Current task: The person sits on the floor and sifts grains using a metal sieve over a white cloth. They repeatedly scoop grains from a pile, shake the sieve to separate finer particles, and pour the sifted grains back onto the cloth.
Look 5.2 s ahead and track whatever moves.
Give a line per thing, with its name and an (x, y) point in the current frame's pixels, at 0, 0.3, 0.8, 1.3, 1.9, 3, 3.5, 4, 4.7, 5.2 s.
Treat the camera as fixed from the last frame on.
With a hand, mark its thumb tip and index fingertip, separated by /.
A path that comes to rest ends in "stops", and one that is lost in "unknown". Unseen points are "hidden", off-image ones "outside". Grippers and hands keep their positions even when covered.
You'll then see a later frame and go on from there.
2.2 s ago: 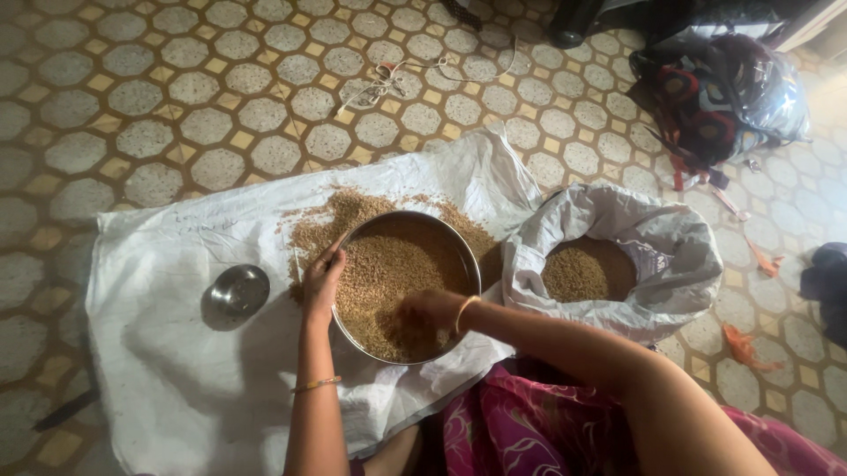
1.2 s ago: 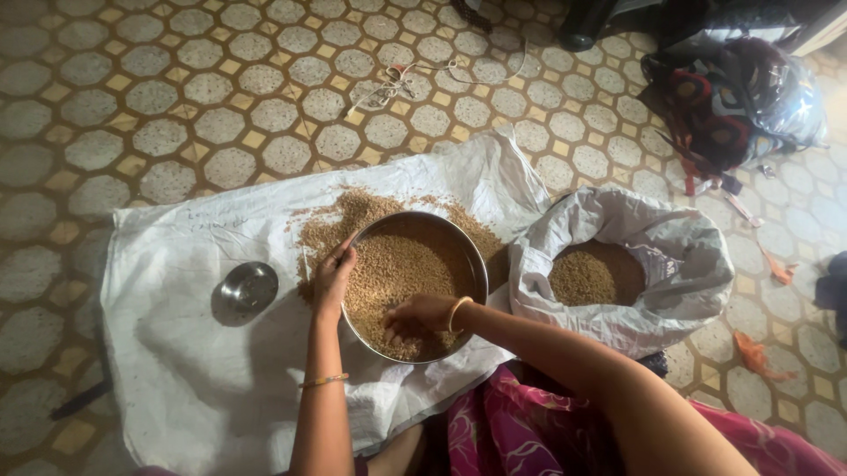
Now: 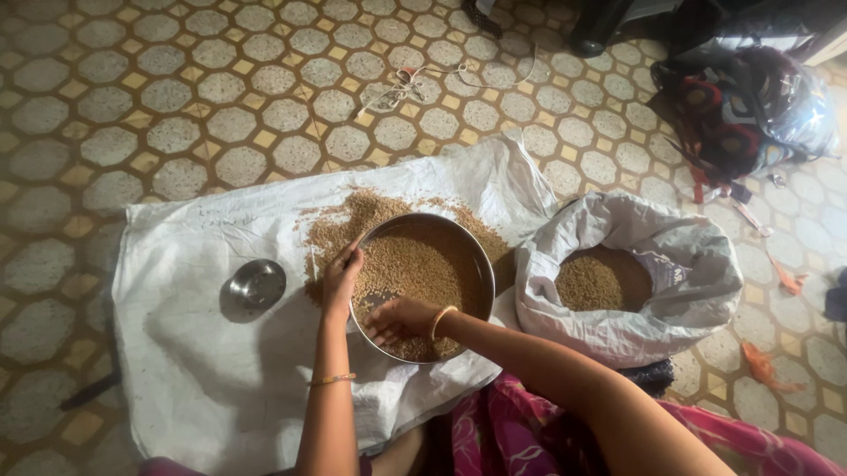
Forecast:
right hand: (372, 319)/(369, 332) (379, 296)/(380, 307) (382, 307)/(376, 314) (387, 312)/(379, 324) (384, 311)/(381, 326) (392, 306)/(385, 312) (386, 268)/(374, 269) (402, 237)/(388, 240) (410, 250)/(396, 252) (430, 225)/(434, 205)

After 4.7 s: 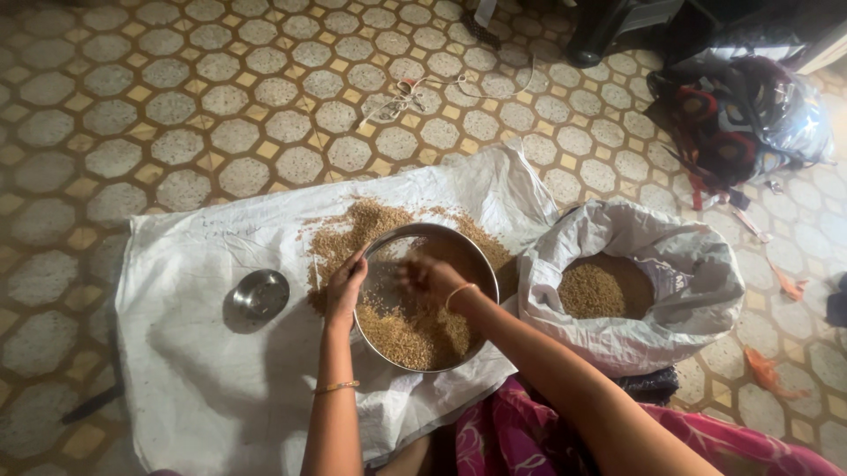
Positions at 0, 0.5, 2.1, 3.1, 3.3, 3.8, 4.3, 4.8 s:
round metal sieve: (425, 297) (421, 297) (411, 310) stops
right hand: (412, 258)/(398, 261) (432, 234)/(435, 214) (398, 321)/(389, 320) (385, 272)/(373, 279) (366, 307)/(362, 318) (396, 281)/(386, 286) (425, 251)/(432, 247) (410, 246)/(405, 237)

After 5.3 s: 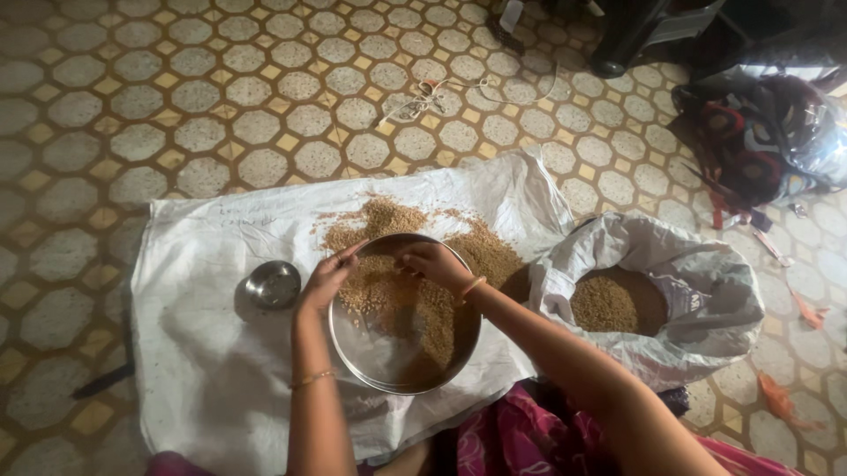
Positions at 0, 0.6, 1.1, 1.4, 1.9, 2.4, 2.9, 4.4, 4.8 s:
round metal sieve: (405, 313) (404, 317) (406, 318) (405, 317) (403, 318) (405, 319) (405, 320) (406, 315) (409, 283)
left hand: (356, 260)/(362, 246) (362, 257)/(369, 245) (366, 257)/(373, 243) (363, 256)/(370, 243) (363, 259)/(370, 246) (362, 259)/(368, 247) (364, 259)/(371, 247) (362, 260)/(368, 245) (342, 252)/(343, 239)
right hand: (404, 258)/(396, 258) (383, 269)/(379, 275) (380, 294)/(365, 286) (356, 316)/(354, 326) (424, 289)/(409, 273) (431, 313)/(411, 298) (401, 315)/(398, 286) (434, 295)/(423, 286) (470, 257)/(468, 256)

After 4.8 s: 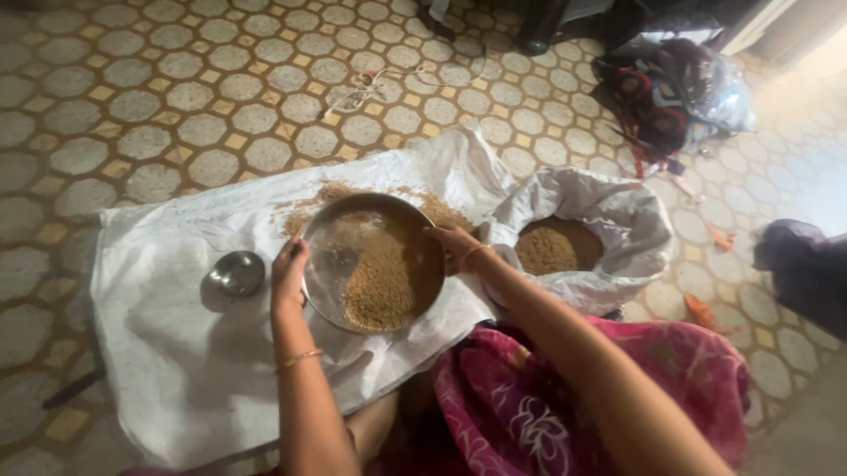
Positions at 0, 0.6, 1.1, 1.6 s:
round metal sieve: (373, 263) (416, 246) (404, 250) (384, 260)
left hand: (306, 242)/(305, 230) (350, 232)/(345, 238) (332, 245)/(327, 245) (314, 250)/(312, 249)
right hand: (427, 231)/(426, 232) (470, 207)/(457, 211) (462, 199)/(440, 217) (437, 203)/(423, 218)

